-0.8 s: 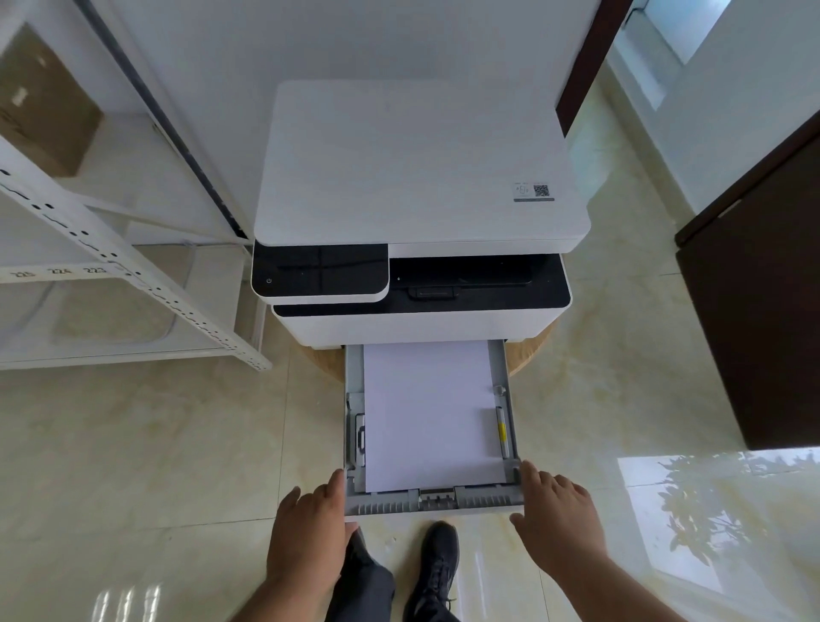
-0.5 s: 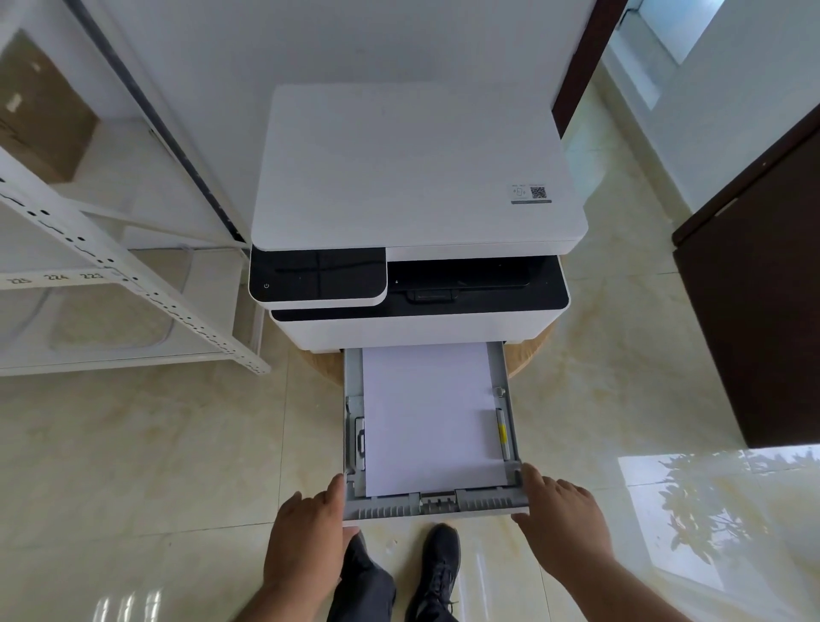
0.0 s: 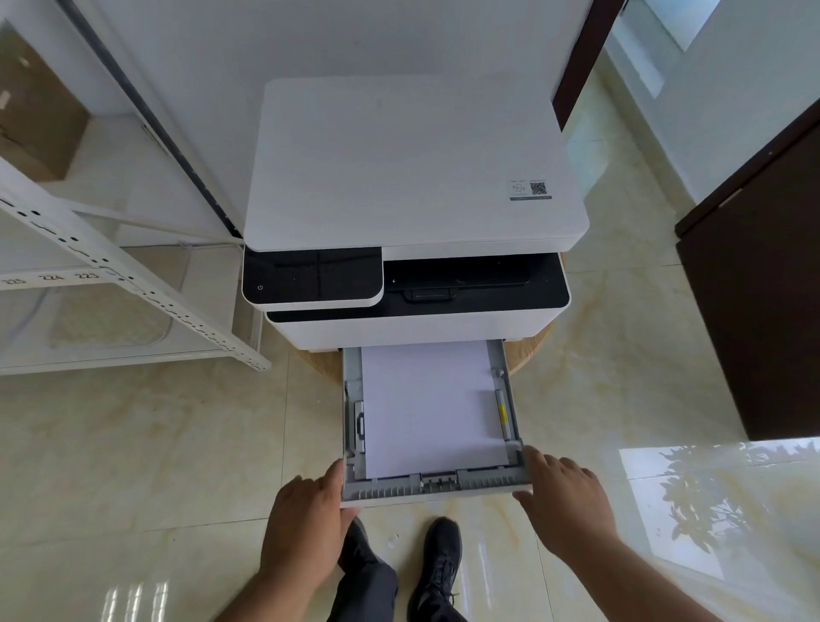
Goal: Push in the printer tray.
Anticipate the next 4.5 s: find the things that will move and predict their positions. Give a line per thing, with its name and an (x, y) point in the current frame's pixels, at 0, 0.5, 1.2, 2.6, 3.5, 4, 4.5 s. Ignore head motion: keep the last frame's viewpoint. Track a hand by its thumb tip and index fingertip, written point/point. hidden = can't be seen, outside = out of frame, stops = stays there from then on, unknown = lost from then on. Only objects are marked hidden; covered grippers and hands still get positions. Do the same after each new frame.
gray printer paper tray with white front: (433, 421) (430, 414) (428, 395) (425, 367) (423, 356) (422, 355) (418, 348)
left hand: (359, 516)/(342, 466) (356, 504)/(340, 455) (349, 459)/(335, 420) (338, 398)/(288, 359) (342, 374)/(299, 339) (342, 372)/(301, 348) (343, 357)/(301, 341)
right hand: (511, 482)/(519, 446) (512, 467)/(521, 433) (504, 437)/(514, 408) (509, 382)/(543, 346) (508, 364)/(540, 326) (509, 362)/(539, 326) (508, 348)/(541, 319)

